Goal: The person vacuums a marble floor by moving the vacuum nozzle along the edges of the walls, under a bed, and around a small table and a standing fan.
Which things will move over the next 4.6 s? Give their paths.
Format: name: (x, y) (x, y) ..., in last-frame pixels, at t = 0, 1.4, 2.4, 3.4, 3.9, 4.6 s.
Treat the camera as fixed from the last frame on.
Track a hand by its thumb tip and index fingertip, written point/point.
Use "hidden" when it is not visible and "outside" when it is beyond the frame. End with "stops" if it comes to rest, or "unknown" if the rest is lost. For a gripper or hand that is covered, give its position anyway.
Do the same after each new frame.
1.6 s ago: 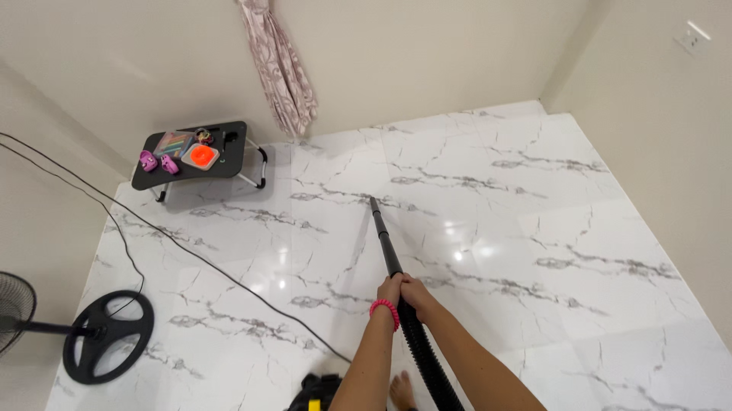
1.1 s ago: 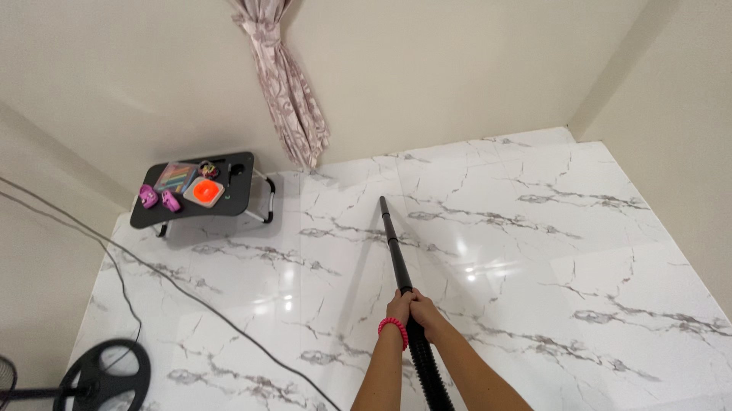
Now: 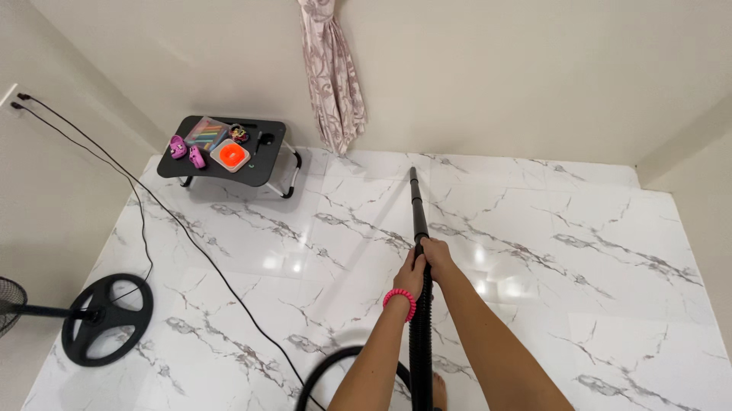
black vacuum wand with hose: (420, 226) (359, 200) (329, 217) (308, 181) (344, 216) (284, 221)
left hand: (422, 256)/(416, 247) (372, 233)/(364, 229) (348, 238)/(352, 239) (311, 190)/(325, 201) (380, 229)/(383, 239) (302, 226)/(306, 230)
right hand: (422, 241)/(418, 244) (363, 228)/(368, 221) (341, 254)/(344, 233) (317, 203)/(321, 204) (372, 244)/(374, 242) (305, 240)/(301, 239)

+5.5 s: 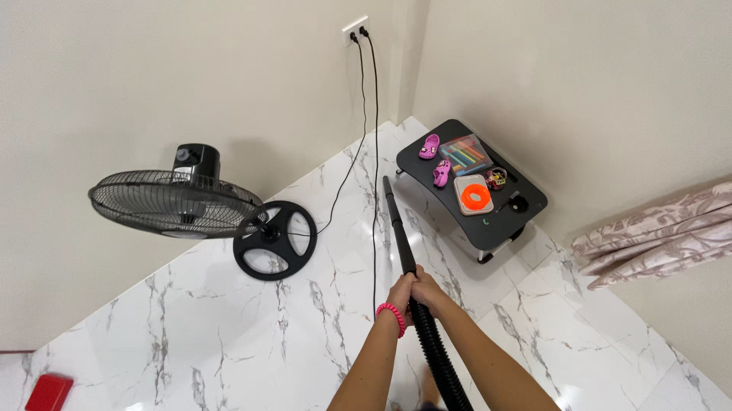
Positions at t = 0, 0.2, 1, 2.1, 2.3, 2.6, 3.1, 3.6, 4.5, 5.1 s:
black vacuum wand with hose: (405, 251) (398, 237) (380, 187) (369, 167) (375, 189) (399, 212) (404, 238) (353, 260) (349, 195) (353, 183)
left hand: (416, 276)/(417, 279) (409, 262)/(410, 263) (376, 205)/(370, 209) (360, 184)/(360, 201) (390, 200)/(382, 216) (424, 228)/(429, 236) (435, 256)/(435, 265) (378, 271)/(388, 275) (364, 202)/(364, 207) (352, 199)/(361, 215)
right hand: (407, 282)/(405, 274) (400, 267)/(399, 262) (377, 205)/(380, 205) (372, 194)/(375, 193) (386, 214)/(384, 219) (410, 237)/(409, 237) (422, 267)/(420, 258) (364, 289)/(364, 280) (360, 210)/(362, 211) (360, 204)/(360, 205)

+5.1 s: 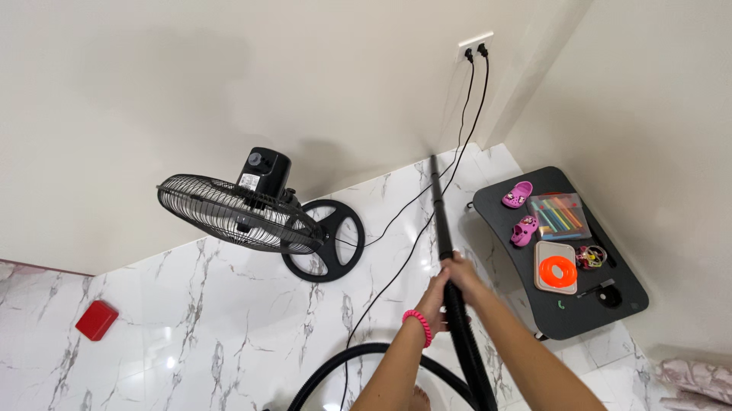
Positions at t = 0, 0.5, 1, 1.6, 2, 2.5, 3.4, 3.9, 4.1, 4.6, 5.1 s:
black vacuum wand with hose: (444, 237) (421, 301) (447, 342) (446, 391) outside outside outside outside outside outside outside
black and yellow vacuum canister: outside outside outside outside outside outside outside outside outside (234, 354) (242, 291)
left hand: (446, 269)/(446, 280) (451, 327)/(455, 338) (478, 390)/(471, 385) outside outside outside outside outside outside outside outside
right hand: (444, 262)/(442, 260) (443, 341)/(440, 332) (470, 403)/(471, 370) outside outside outside outside outside outside outside outside

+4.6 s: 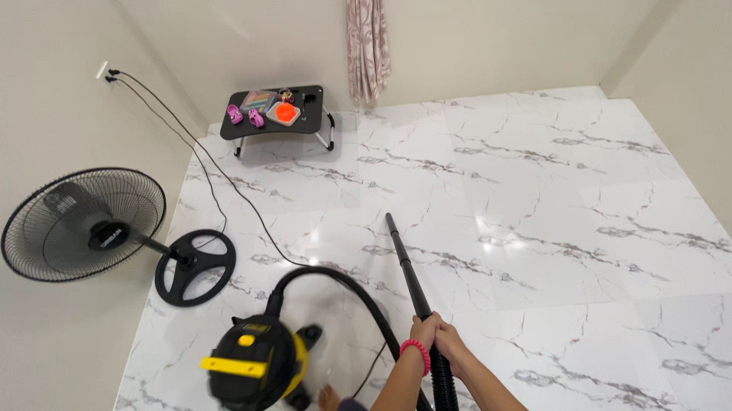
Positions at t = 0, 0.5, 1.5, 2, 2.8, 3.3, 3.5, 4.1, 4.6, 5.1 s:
black vacuum wand with hose: (415, 289) (399, 240) (384, 205) (393, 253) (419, 343) outside outside (509, 407) outside outside
black and yellow vacuum canister: (256, 363) (204, 331) hidden hidden hidden hidden hidden hidden hidden hidden
left hand: (436, 320)/(423, 317) (410, 264)/(411, 266) (399, 233)/(383, 233) (384, 291)/(389, 289) (405, 391)/(399, 371) outside outside (471, 409)/(465, 404) outside/(453, 406) outside
right hand: (427, 327)/(422, 326) (403, 267)/(408, 255) (389, 232)/(388, 232) (375, 289)/(392, 283) (400, 386)/(392, 377) outside outside (468, 403)/(475, 408) (454, 407)/outside outside

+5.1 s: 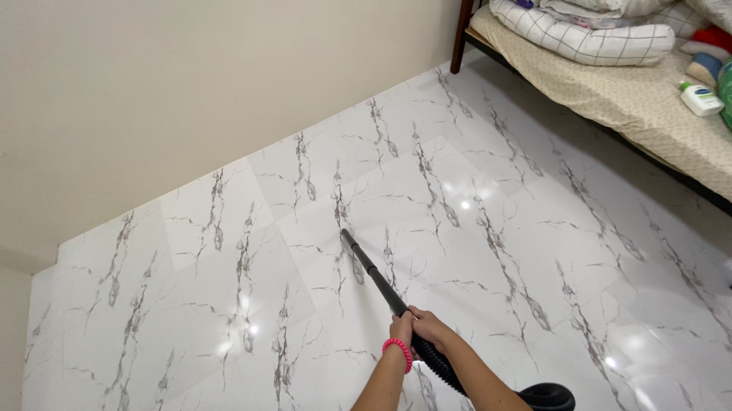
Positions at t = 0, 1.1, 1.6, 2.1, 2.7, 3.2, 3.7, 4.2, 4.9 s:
black vacuum wand with hose: (387, 290) (355, 216) (411, 260) (455, 290) (493, 315) (511, 362) (484, 326) (503, 271) (489, 244)
left hand: (409, 312)/(408, 315) (370, 238)/(366, 242) (422, 290)/(420, 290) (475, 327)/(456, 318) (534, 358)/(492, 341) (551, 404)/(522, 387) (511, 357)/(496, 351) (522, 291)/(508, 287) (503, 271)/(502, 274)
right hand: (405, 318)/(407, 305) (368, 240)/(364, 240) (419, 289)/(417, 286) (472, 325)/(459, 334) (531, 355)/(518, 355) outside (505, 367)/(493, 364) (516, 297)/(505, 298) (506, 276)/(508, 263)

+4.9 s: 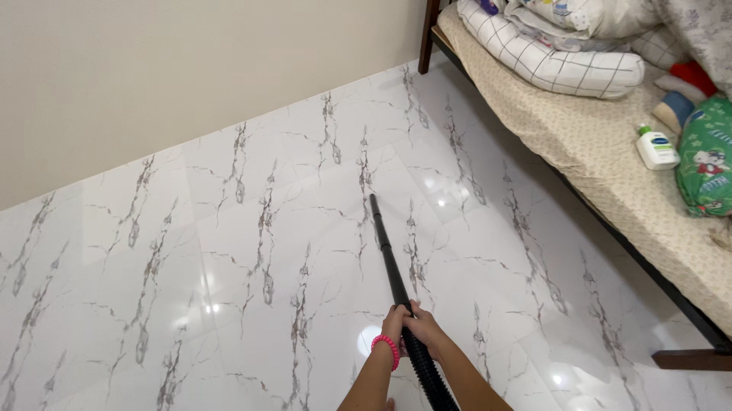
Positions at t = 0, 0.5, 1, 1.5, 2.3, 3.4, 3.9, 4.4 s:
black vacuum wand with hose: (395, 276) (413, 253) (402, 260) (439, 280) (460, 301) (475, 279) (537, 283) (537, 278)
left hand: (405, 307)/(407, 308) (430, 292)/(421, 285) (414, 299)/(410, 291) (453, 318)/(447, 315) (473, 337)/(465, 330) (483, 318)/(470, 304) (530, 315)/(515, 298) (516, 309)/(517, 308)
right hand: (401, 316)/(411, 298) (425, 293)/(432, 286) (407, 301)/(414, 291) (449, 321)/(451, 313) (474, 342)/(477, 330) (481, 322)/(485, 315) (528, 316)/(522, 309) (511, 309)/(514, 300)

